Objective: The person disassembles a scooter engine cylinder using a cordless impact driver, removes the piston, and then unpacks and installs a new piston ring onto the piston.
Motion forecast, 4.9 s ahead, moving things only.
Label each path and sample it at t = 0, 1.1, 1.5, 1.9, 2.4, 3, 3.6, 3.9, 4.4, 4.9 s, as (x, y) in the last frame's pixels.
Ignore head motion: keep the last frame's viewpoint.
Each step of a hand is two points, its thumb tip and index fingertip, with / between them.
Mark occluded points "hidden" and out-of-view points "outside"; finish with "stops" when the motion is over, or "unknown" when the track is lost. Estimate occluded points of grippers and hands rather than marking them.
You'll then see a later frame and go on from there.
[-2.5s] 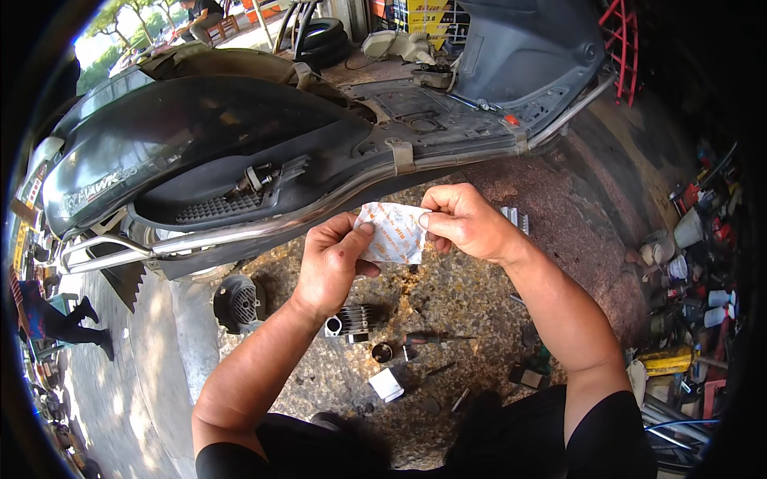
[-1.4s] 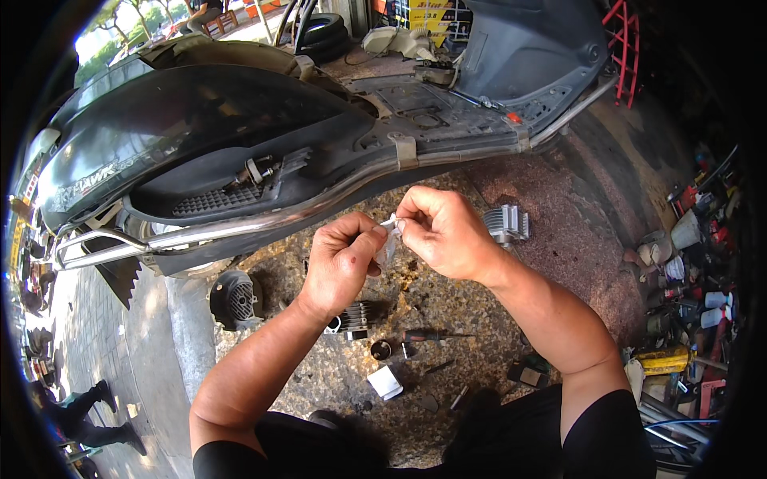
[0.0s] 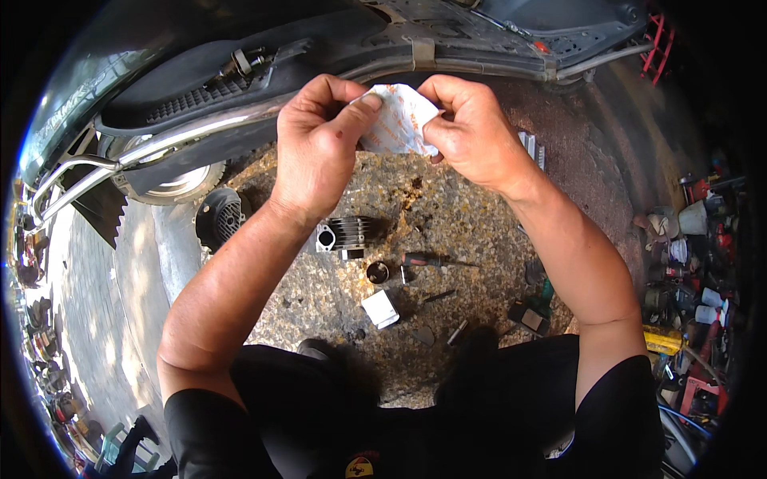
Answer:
white paper packet with orange print: (397, 121) (402, 192) (416, 208) (420, 223) (419, 221) (406, 193) (401, 188) (396, 194) (403, 187) (402, 184)
set of piston rings: hidden (418, 119) (414, 136) (413, 148) (411, 151) (413, 136) (411, 132) (412, 135) (414, 131) (414, 128)
left hand: (371, 100)/(372, 104) (390, 144)/(394, 131) (410, 162)/(414, 157) (422, 174)/(428, 171) (415, 177)/(413, 174) (394, 148)/(392, 152) (389, 142)/(386, 146) (392, 146)/(389, 149) (390, 144)/(386, 151) (386, 144)/(382, 150)
right hand: (413, 125)/(406, 115) (429, 107)/(431, 112) (416, 124)/(408, 113) (404, 139)/(405, 141) (410, 141)/(408, 143) (435, 134)/(437, 134) (433, 131)/(436, 135) (433, 132)/(432, 135) (437, 129)/(437, 129) (444, 128)/(443, 125)

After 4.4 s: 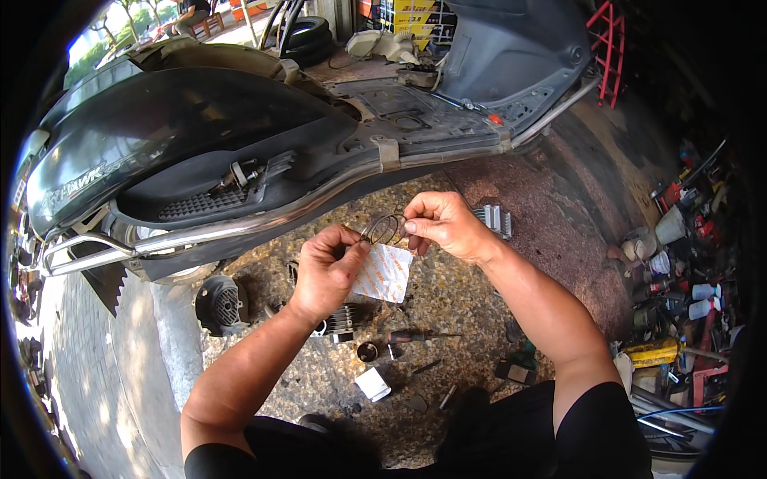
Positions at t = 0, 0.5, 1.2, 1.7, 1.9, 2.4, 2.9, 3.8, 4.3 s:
white paper packet with orange print: (383, 273) (382, 270) (384, 274) (382, 271) (381, 275) (380, 335) (413, 347) stops
set of piston rings: (385, 230) (385, 227) (385, 233) (383, 232) (386, 232) (386, 248) (385, 254) (347, 267) (347, 238)
small red plastic bag: (495, 120) (495, 120) (495, 120) (495, 120) (495, 120) (495, 120) (495, 120) (495, 120) (446, 170)
left hand: (366, 244)/(363, 250) (362, 244)/(359, 250) (367, 247)/(364, 252) (366, 245)/(363, 252) (368, 246)/(366, 254) (376, 253)/(391, 257) (390, 261)/(402, 277) (361, 273)/(381, 286) (392, 241)/(395, 231)
right hand: (404, 225)/(404, 225) (411, 222)/(410, 220) (405, 225)/(402, 223) (400, 224)/(402, 225) (398, 225)/(399, 226) (391, 235)/(392, 235) (393, 246)/(394, 242) (496, 120)/(505, 119) (453, 178)/(449, 177)

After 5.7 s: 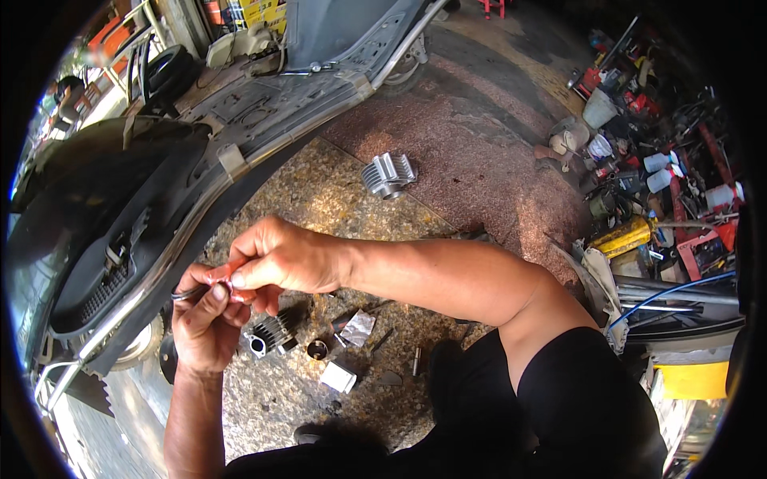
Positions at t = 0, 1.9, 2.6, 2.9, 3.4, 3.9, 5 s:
set of piston rings: (188, 292) (213, 274) (210, 275) (207, 277) (209, 274) (218, 269) (241, 251)
small red plastic bag: (228, 281) (281, 241) (286, 255) (279, 265) (288, 266) (304, 257) (326, 293)
small wire circlip: hidden hidden hidden hidden (259, 252) (269, 240) hidden
left hand: (216, 281)/(215, 279) (253, 252)/(260, 251) (253, 253)/(255, 257) (247, 254)/(252, 258) (251, 253)/(256, 256) (270, 257)/(271, 262) (270, 252)/(270, 254)
right hand: (232, 280)/(235, 290) (269, 240)/(274, 252) (268, 250)/(274, 261) (265, 274)/(276, 279) (273, 257)/(278, 256) (275, 240)/(278, 243) (279, 244)/(285, 247)

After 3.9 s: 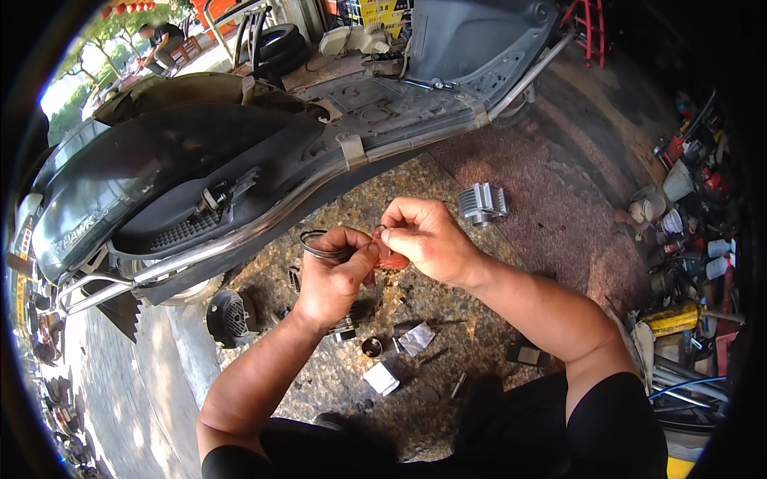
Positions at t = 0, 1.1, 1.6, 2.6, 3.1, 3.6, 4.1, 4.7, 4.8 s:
set of piston rings: (321, 244) (346, 234) (337, 232) (318, 252) (268, 267) (245, 301) (298, 253) (272, 277) (267, 283)
small red plastic bag: (391, 257) (398, 297) stops
small white cardboard box: (381, 378) (381, 378) (381, 378) (381, 378) (381, 378) (378, 381) (435, 274) stops
small wire circlip: (379, 232) hidden hidden hidden (324, 257) (296, 284) (351, 246) (323, 267) (315, 272)
small wire circlip: hidden hidden hidden hidden (326, 264) (298, 290) (352, 253) (324, 273) (317, 277)
left hand: (375, 248)/(375, 253) (375, 244)/(374, 245) (374, 242)/(368, 237) (352, 252)/(351, 251) (316, 261)/(321, 266) (288, 286)/(292, 293) (343, 248)/(348, 255) (316, 268)/(320, 273) (310, 274)/(314, 278)
right hand: (383, 234)/(387, 238) (385, 239)/(390, 243) (385, 235)/(386, 238) (367, 255)/(368, 256) (406, 363)/(387, 356) (390, 381)/(378, 376) (444, 285)/(438, 272) (411, 292)/(412, 294) (405, 291)/(407, 292)

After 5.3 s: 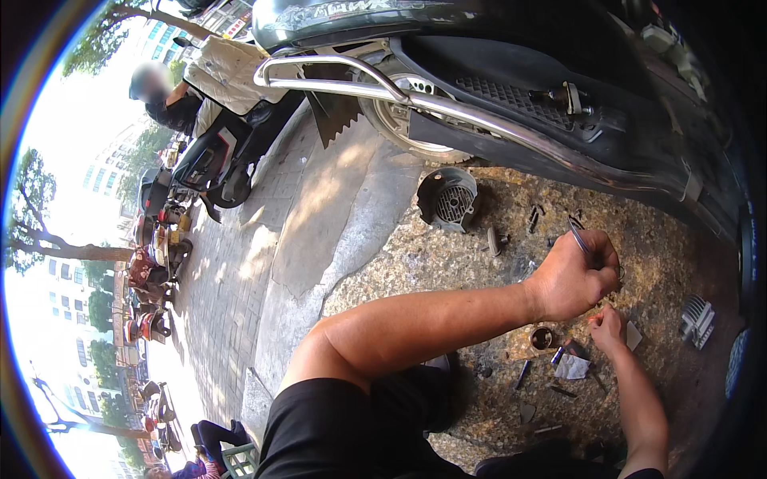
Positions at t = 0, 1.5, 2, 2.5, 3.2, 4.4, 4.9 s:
set of piston rings: (580, 242) (606, 248) (626, 250) (627, 248) (633, 256) (620, 257) (623, 259)
small red plastic bag: (596, 320) (679, 259) (664, 273) hidden hidden (671, 278) (670, 275)
left hand: (610, 274)/(609, 273) (638, 289)/(634, 291) (647, 292)/(647, 290) (650, 292)/(649, 288) (653, 300)/(654, 296) (644, 301)/(640, 303) (644, 306)/(644, 304)
right hand: (593, 320)/(600, 318) (683, 250)/(668, 259) (670, 256)/(666, 259) (663, 264)/(659, 259) (666, 274)/(667, 268) (676, 272)/(671, 267) (678, 274)/(674, 270)

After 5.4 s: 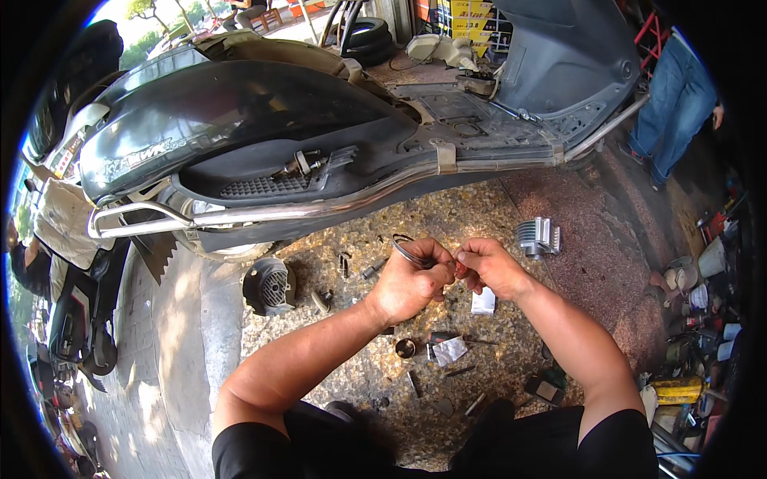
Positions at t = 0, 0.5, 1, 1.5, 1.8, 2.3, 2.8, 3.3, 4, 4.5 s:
set of piston rings: (411, 250) (404, 248) (413, 250) (413, 251) (414, 252) (410, 253) (408, 252) (403, 249) (398, 241) (404, 238)
small red plastic bag: (460, 266) (453, 267) (459, 287) (456, 331) stops
small wire circlip: hidden hidden hidden hidden (460, 265) (459, 243) (347, 181) hidden hidden hidden
left hand: (450, 267)/(452, 271) (447, 264)/(446, 267) (448, 270)/(452, 269) (452, 269)/(452, 271) (451, 270)/(452, 272) (451, 271)/(450, 273) (445, 272)/(443, 270) (438, 269)/(434, 268) (435, 259)/(433, 256) (449, 243)/(449, 246)
right hand: (459, 253)/(456, 263) (464, 260)/(452, 258) (460, 285)/(455, 285) (464, 294)/(452, 290) (463, 267)/(463, 276) (457, 244)/(452, 247) (352, 183)/(347, 176) (329, 182)/(326, 176) (430, 236)/(429, 232) (455, 250)/(456, 253)

